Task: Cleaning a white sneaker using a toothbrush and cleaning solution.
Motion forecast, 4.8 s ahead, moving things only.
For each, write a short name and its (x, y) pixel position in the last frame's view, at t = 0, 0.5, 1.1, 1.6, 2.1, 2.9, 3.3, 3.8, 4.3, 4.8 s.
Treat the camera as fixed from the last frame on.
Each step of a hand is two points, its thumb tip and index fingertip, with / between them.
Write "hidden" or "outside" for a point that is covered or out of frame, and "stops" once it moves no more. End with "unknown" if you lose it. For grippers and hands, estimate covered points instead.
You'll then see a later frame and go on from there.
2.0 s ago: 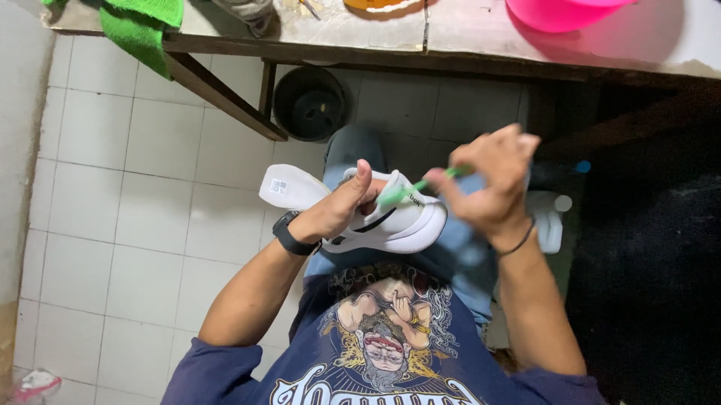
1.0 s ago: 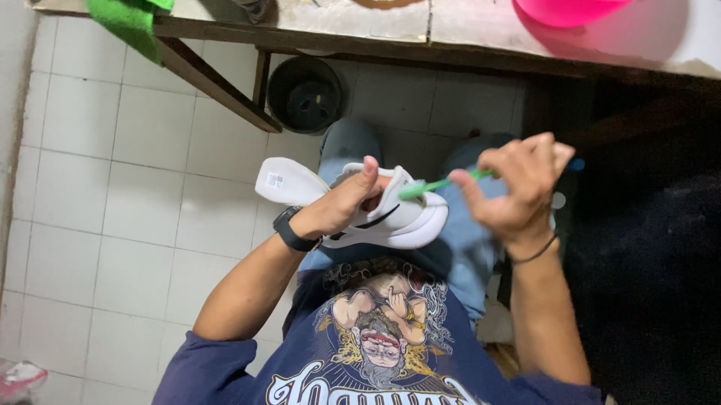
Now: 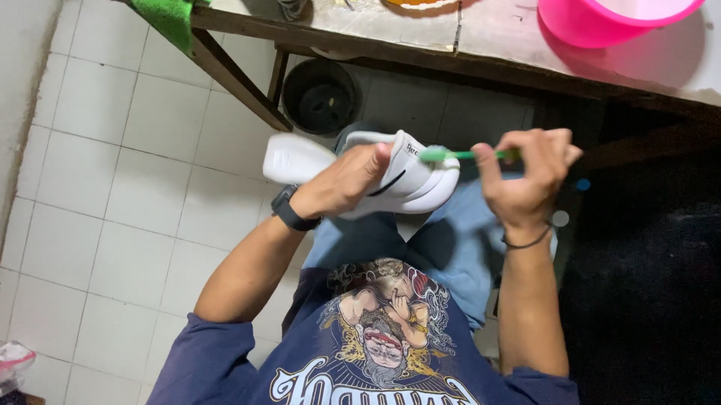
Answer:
green toothbrush: (473, 155) (439, 174) (664, 49) outside (555, 81) (405, 204) (406, 181) (412, 180) (416, 175) (411, 184)
left hand: (392, 139)/(386, 182) (364, 153)/(369, 189) (328, 136)/(358, 188) (345, 132)/(375, 176) (325, 131)/(373, 182) (341, 166)/(388, 192) (322, 162)/(379, 192) (335, 159)/(386, 185) (347, 166)/(392, 183) (347, 163)/(396, 183)
right hand: (466, 152)/(489, 162) (435, 171)/(453, 177) (690, 26)/outside outside unknown

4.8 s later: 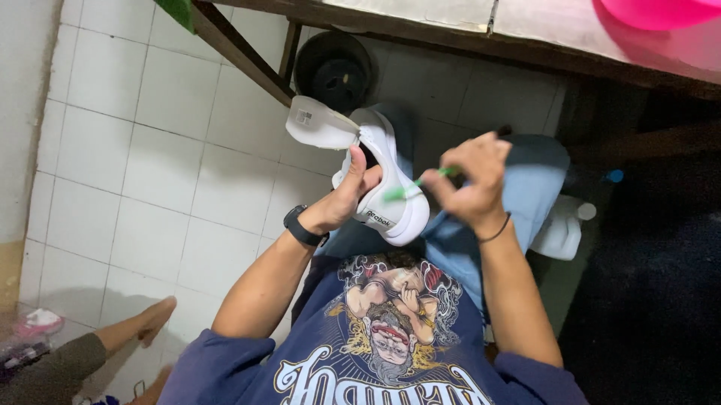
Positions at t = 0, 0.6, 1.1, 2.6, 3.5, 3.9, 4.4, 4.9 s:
green toothbrush: (428, 180) (437, 174) (434, 175) (414, 207) (438, 182) (415, 208) (419, 207) (425, 192)
left hand: (359, 154)/(412, 175) (359, 157)/(412, 185) (361, 159)/(407, 184) (352, 144)/(395, 192) (355, 143)/(395, 192) (355, 147)/(394, 195) (359, 147)/(396, 196) (351, 146)/(387, 196)
right hand: (417, 179)/(440, 177) (426, 173)/(449, 173) (421, 176)/(445, 177) (410, 199)/(435, 189) (422, 187)/(448, 179) (411, 202)/(436, 192) (417, 198)/(442, 186) (420, 188)/(441, 182)

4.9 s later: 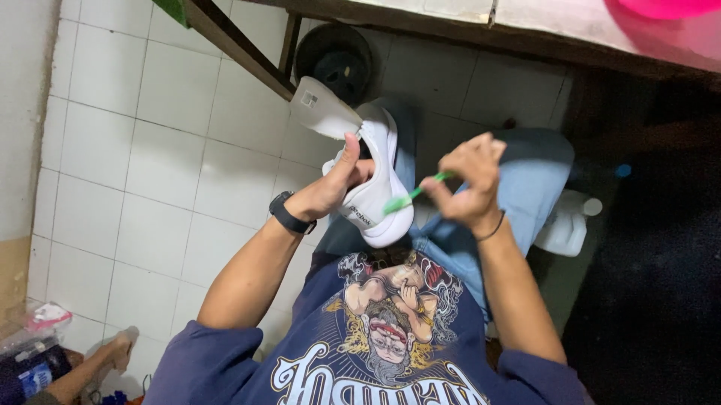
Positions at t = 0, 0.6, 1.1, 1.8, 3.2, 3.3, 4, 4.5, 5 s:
green toothbrush: (425, 188) (407, 199) (417, 185) (426, 183) (442, 166) (422, 189) (435, 170) (410, 195) (403, 198)
left hand: (348, 141)/(387, 192) (345, 145)/(383, 196) (348, 143)/(385, 195) (366, 142)/(395, 190) (375, 145)/(395, 189) (378, 145)/(394, 190) (374, 143)/(388, 189) (351, 140)/(391, 194) (335, 133)/(377, 187)
right hand: (419, 184)/(441, 177) (407, 185)/(426, 182) (409, 177)/(427, 175) (418, 181)/(439, 176) (430, 165)/(449, 167) (420, 177)/(442, 175) (424, 170)/(441, 171) (403, 185)/(425, 180) (403, 188)/(424, 181)

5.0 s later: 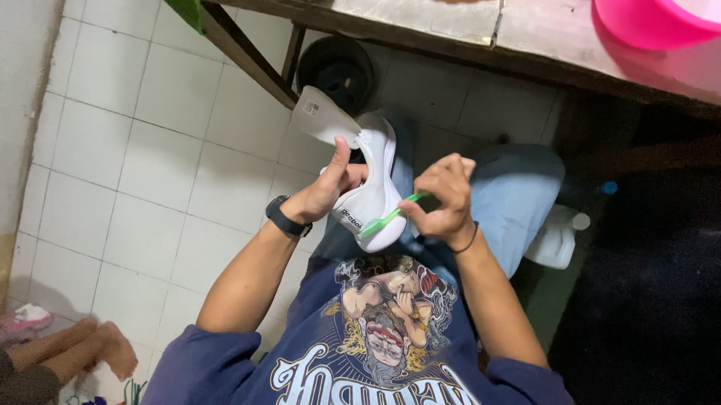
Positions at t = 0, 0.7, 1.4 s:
green toothbrush: (402, 208) (422, 181) (483, 162)
left hand: (338, 143)/(376, 197) (336, 138)/(375, 193) (326, 149)/(389, 188)
right hand: (403, 198)/(423, 193) (409, 184)/(430, 178) (484, 153)/(504, 161)

